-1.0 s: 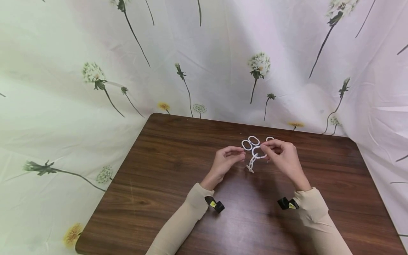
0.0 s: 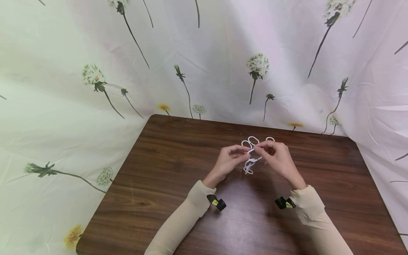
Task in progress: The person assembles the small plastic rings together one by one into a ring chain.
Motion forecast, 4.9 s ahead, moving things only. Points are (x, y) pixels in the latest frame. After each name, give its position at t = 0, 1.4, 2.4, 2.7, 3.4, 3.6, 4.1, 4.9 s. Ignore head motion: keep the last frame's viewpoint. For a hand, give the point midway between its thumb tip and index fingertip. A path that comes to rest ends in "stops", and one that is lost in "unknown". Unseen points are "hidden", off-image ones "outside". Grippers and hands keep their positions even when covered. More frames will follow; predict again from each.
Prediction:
right hand: (247, 149) (265, 139) (264, 140) (262, 140) (263, 142) (262, 143) (264, 144) (267, 145)

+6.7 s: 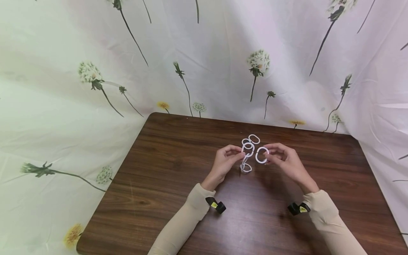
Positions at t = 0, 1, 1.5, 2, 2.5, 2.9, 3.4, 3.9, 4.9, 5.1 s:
white plastic ring chain: (246, 157) (247, 159) (247, 159) (248, 158) (247, 155) (248, 153) (245, 153) (243, 153) (234, 154) (234, 154)
white plastic ring: (262, 155) (258, 155) (260, 147) (257, 142) (257, 140) (256, 139) (253, 136) (250, 137) (240, 137) (239, 138)
left hand: (235, 153) (237, 155) (236, 155) (236, 155) (235, 152) (235, 143) (236, 139) (235, 140) (225, 141) (225, 141)
right hand: (256, 152) (253, 152) (255, 145) (252, 141) (251, 139) (250, 138) (247, 136) (247, 133) (256, 133) (255, 135)

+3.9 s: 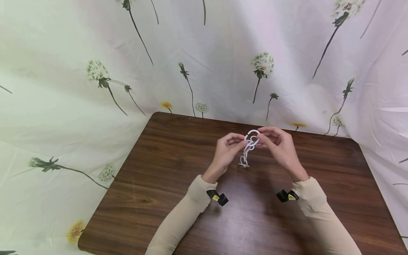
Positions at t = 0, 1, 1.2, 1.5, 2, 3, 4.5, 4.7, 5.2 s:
white plastic ring chain: (246, 153) (237, 154) (237, 154) (237, 155) (238, 155) stops
white plastic ring: (252, 137) (243, 138) (242, 138) (242, 139) (243, 139) stops
left hand: (238, 140) (228, 141) (228, 142) (228, 142) (229, 143) stops
right hand: (250, 134) (258, 135) (257, 137) (255, 139) (252, 139) (249, 140) (257, 141) (257, 139) (256, 136)

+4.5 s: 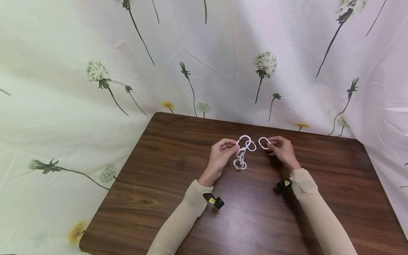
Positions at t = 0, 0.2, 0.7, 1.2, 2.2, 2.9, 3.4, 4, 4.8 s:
white plastic ring: (264, 143) (265, 140) (262, 137) (259, 136) (250, 139) (253, 141) (257, 141) (257, 142) (252, 147)
right hand: (259, 142) (260, 140) (258, 137) (256, 137) (246, 140) (250, 140) (253, 137) (253, 137) (246, 143)

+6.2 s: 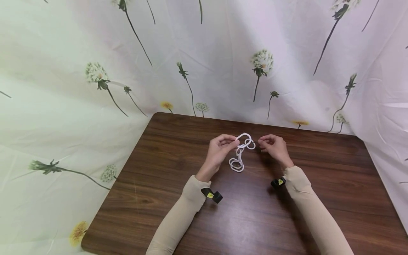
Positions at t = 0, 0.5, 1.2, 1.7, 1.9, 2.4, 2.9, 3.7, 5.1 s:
white plastic ring: (250, 144) (250, 144) (250, 144) (250, 145) (251, 146) (256, 147) stops
right hand: (250, 140) (247, 143) (244, 146) (245, 147) (246, 147) (251, 146) stops

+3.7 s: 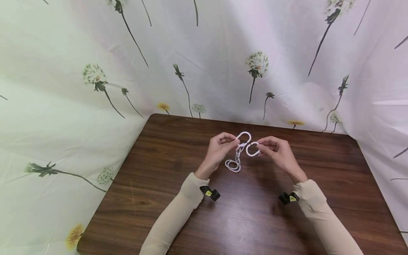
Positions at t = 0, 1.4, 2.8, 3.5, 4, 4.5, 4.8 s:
white plastic ring chain: (237, 156) (238, 156) (239, 158) (242, 158) (245, 157) (248, 157) (251, 158)
white plastic ring: (244, 139) (245, 140) (246, 143) (251, 144) (253, 144) (257, 144) (260, 145)
white plastic ring: (253, 149) (252, 148) (257, 136) (257, 136) (261, 135) (265, 136) (268, 137)
left hand: (230, 141) (231, 141) (232, 144) (233, 147) (224, 154) (222, 160) (222, 161)
right hand: (250, 145) (248, 145) (255, 133) (255, 132) (259, 131) (262, 132) (266, 133)

